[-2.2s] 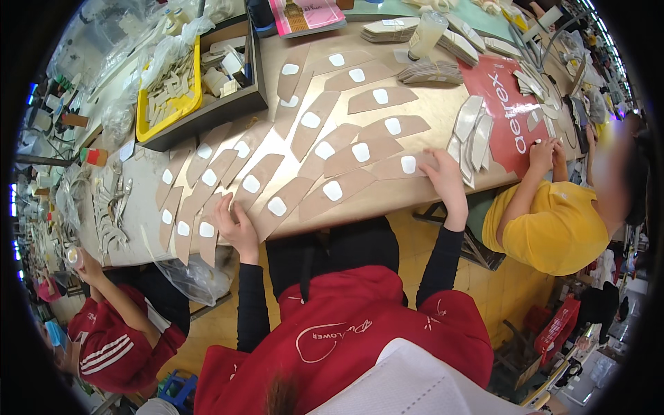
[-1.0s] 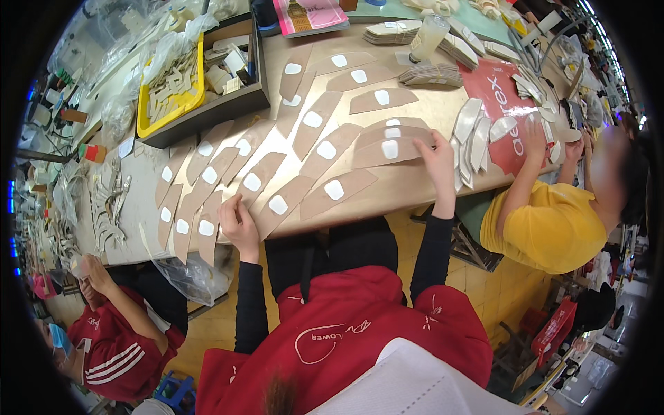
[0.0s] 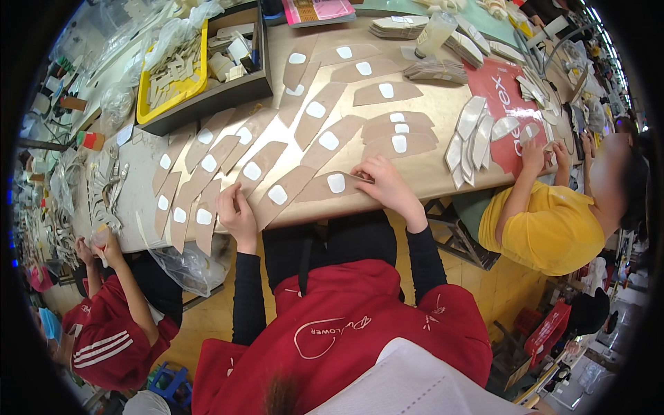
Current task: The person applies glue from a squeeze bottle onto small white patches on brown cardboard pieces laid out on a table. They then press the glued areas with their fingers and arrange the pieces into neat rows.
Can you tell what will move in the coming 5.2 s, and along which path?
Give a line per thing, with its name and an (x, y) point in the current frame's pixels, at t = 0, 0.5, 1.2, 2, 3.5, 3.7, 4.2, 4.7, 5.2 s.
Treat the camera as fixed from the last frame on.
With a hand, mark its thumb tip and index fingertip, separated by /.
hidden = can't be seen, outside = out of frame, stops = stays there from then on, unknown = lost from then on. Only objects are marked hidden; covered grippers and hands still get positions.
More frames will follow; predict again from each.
brown cardboard piece with white patch: (335, 185) (408, 156) stops
brown cardboard piece with white patch: (386, 91) (386, 91) (385, 89) (396, 117) stops
brown cardboard piece with white patch: (329, 141) (329, 141) (329, 141) (329, 141) (404, 133) stops
brown cardboard piece with white patch: (364, 70) (364, 70) (364, 70) (364, 70) (376, 72) (401, 107) (404, 152) stops
brown cardboard piece with white patch: (315, 111) (315, 111) (315, 111) (315, 111) (315, 111) (315, 111) (315, 111) (313, 112) (403, 101)
right hand: (359, 185)/(358, 174) (431, 148)/(431, 137) (403, 94)/(406, 80) (361, 124)/(361, 115) (398, 79)/(399, 66) (433, 110)/(429, 97) (430, 128)/(434, 118) (333, 98)/(328, 83) (425, 95)/(425, 82)

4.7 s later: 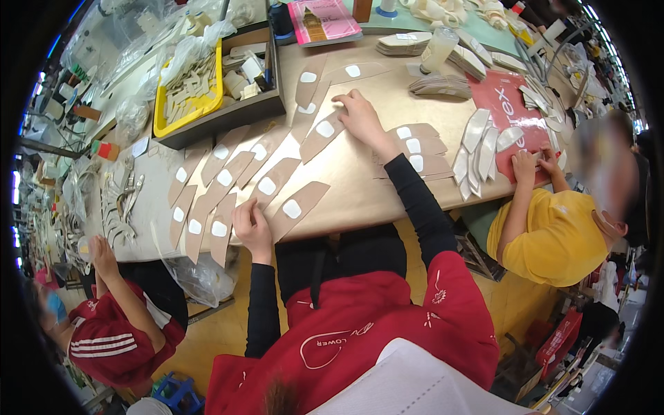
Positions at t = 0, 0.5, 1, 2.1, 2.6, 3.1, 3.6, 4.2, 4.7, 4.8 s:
brown cardboard piece with white patch: (325, 130) (409, 118) stops
brown cardboard piece with white patch: (353, 72) (353, 72) (354, 72) (404, 134) stops
brown cardboard piece with white patch: (306, 110) (306, 110) (306, 110) (306, 110) (306, 110) (319, 126) (337, 129) (405, 153) stops
brown cardboard piece with white patch: (308, 78) (308, 78) (308, 78) (308, 78) (308, 78) (308, 78) (308, 78) (308, 78) (310, 97) (321, 103)
right hand: (343, 116)/(338, 101) (431, 111)/(430, 97) (373, 68)/(376, 54) (434, 130)/(440, 121) (343, 97)/(343, 86) (344, 121)/(344, 107) (367, 131)/(367, 121) (379, 125)/(381, 114) (318, 118)/(321, 115) (336, 115)/(338, 110)

